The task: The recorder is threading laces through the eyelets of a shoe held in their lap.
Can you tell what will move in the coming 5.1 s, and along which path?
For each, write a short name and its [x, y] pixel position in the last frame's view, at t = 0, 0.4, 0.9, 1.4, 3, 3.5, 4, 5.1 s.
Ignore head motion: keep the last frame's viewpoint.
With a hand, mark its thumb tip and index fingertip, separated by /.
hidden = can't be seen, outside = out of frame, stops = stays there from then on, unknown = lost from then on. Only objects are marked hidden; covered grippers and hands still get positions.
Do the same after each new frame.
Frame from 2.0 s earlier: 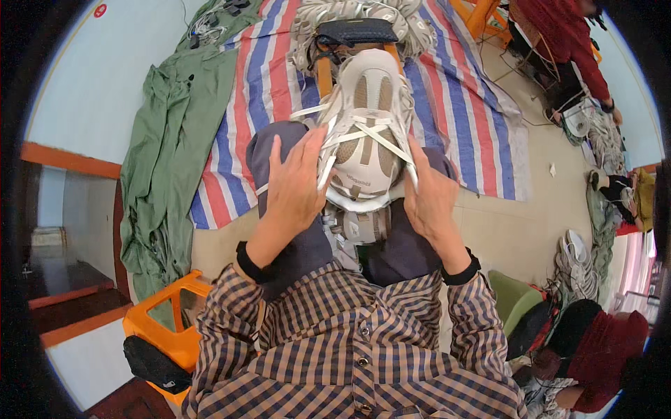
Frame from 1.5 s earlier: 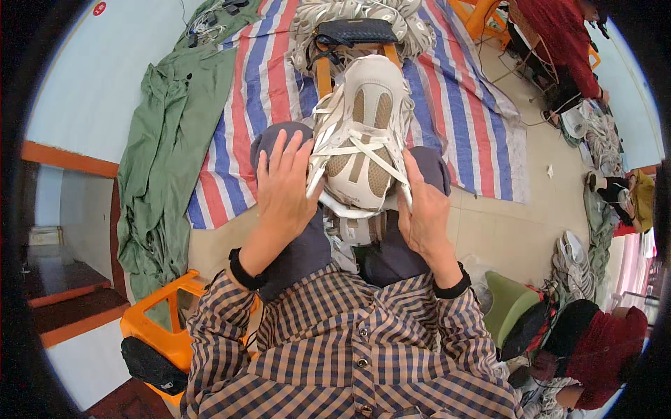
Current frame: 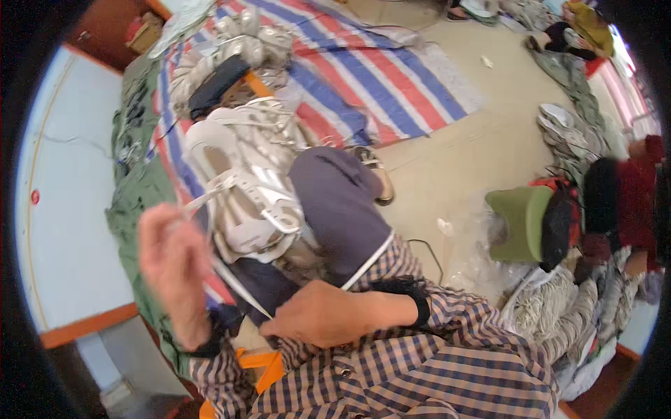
flat white shoelace: [229, 199] [248, 193] [251, 202] [263, 200] [212, 232] [234, 189] stops
left hand: [177, 229]/[175, 220] [131, 281]/[137, 283] [172, 306]/[155, 299] [122, 293]/[111, 283] [107, 355]/[106, 348] [219, 271]/[219, 263] [229, 262]/[232, 257] [222, 262]/[222, 257]
right hand: [291, 331]/[266, 328] [427, 150]/[416, 131] [486, 171]/[485, 168] [530, 167]/[527, 164] [409, 133]/[407, 135] [271, 166]/[269, 162] [262, 172]/[257, 167] [266, 192]/[258, 151]

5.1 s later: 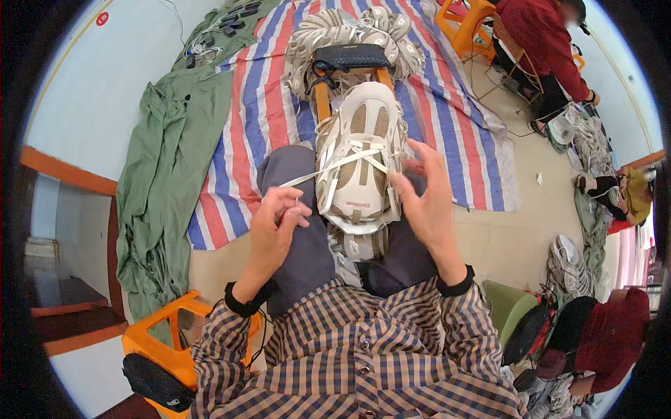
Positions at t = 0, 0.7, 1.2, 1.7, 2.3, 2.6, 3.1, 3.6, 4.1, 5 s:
left hand: [297, 205]/[300, 200] [328, 152]/[328, 146] [340, 150]/[342, 142] [337, 187]/[332, 144] [332, 167]/[337, 146] [324, 172]/[337, 153] [337, 176]/[345, 157] [339, 172]/[335, 133] [337, 164]/[334, 127] [378, 199]/[375, 172]
right hand: [393, 177]/[409, 144] [394, 183]/[401, 151] [395, 184]/[399, 152] [389, 193]/[395, 158] [354, 204]/[351, 168] [355, 196]/[357, 175] [353, 169]/[360, 172] [396, 194]/[402, 161] [397, 182]/[400, 145] [401, 193]/[393, 160]

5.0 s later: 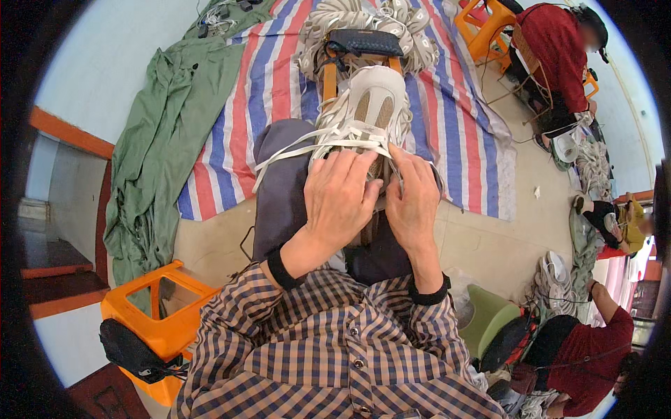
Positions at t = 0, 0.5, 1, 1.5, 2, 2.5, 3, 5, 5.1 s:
flat white shoelace: [362, 142] [360, 136] [358, 142] [359, 142] [363, 143] [372, 145] [372, 148] [376, 153] [377, 153]
left hand: [374, 183]/[375, 155] [378, 155]/[372, 155] [356, 275]/[347, 271] [350, 285]/[343, 281] [347, 268]/[344, 264] [343, 149]/[347, 133] [347, 142]/[349, 132] [342, 182]/[354, 168] [342, 180]/[353, 165]
right hand: [399, 180]/[394, 146] [396, 184]/[392, 148] [385, 210]/[385, 189] [365, 178]/[370, 175] [436, 250]/[437, 250] [395, 224]/[395, 210] [391, 224]/[389, 214] [467, 266]/[468, 259] [465, 259]/[465, 252]

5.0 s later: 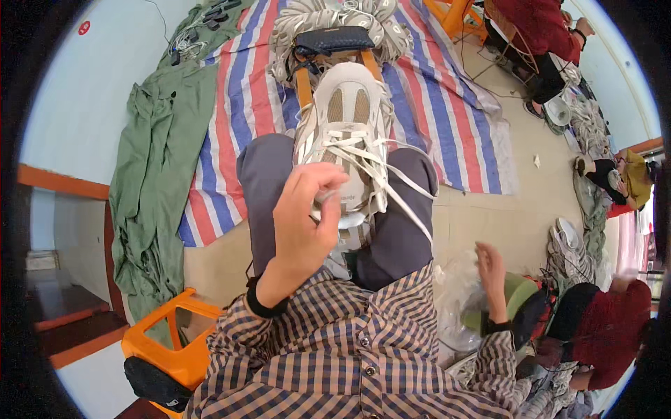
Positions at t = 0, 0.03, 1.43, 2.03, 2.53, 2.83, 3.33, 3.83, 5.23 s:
left hand: [329, 194]/[338, 177] [329, 192]/[337, 175] [336, 135]/[313, 134] [339, 161]/[315, 152] [328, 161]/[332, 128] [323, 160]/[329, 129] [320, 141]/[316, 129] [320, 155]/[319, 146] [325, 152]/[330, 141]
right hand: [479, 252]/[479, 245] [475, 246]/[475, 239] [400, 232]/[399, 211] [398, 239]/[393, 221] [388, 240]/[369, 235] [376, 247]/[357, 243] [374, 244]/[349, 242] [370, 245]/[344, 246] [462, 247]/[461, 243]

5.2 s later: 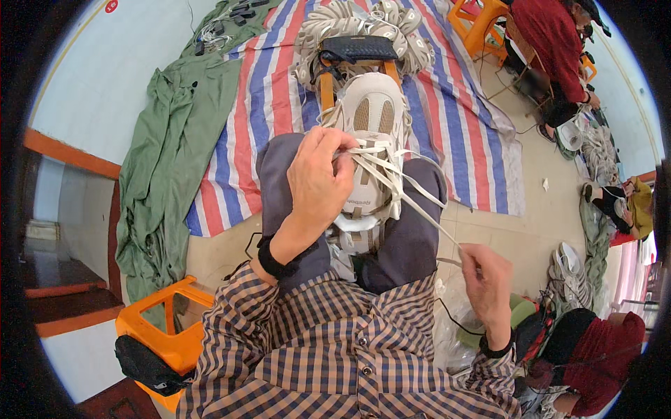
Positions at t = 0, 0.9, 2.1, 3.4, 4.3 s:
flat white shoelace: [380, 163] [379, 173] [375, 169] [381, 164] [368, 172]
left hand: [340, 153]/[346, 144] [350, 217]/[346, 189] [352, 213]/[351, 196] [372, 223]/[378, 224] [357, 222]/[362, 223]
right hand: [463, 256]/[463, 251] [409, 216]/[410, 209] [410, 212]/[412, 205] [420, 188]/[422, 183] [410, 190]/[412, 185]

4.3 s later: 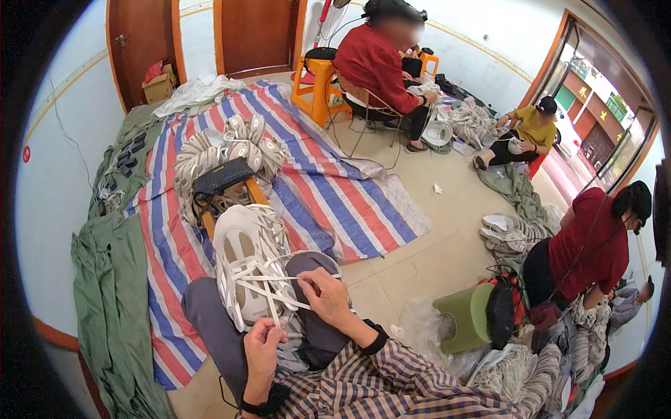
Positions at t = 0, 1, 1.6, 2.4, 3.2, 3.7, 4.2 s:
left hand: [277, 326]/[282, 324] outside [231, 338]/[220, 319] [253, 298]/[246, 288] [257, 295]/[246, 290] [266, 350]/[257, 346] [276, 383]/[269, 378]
right hand: [302, 281]/[302, 276] [299, 272]/[300, 266] [302, 263]/[304, 259] [302, 263]/[303, 260] [304, 262]/[304, 257] [291, 274]/[290, 270] [283, 270]/[281, 264]

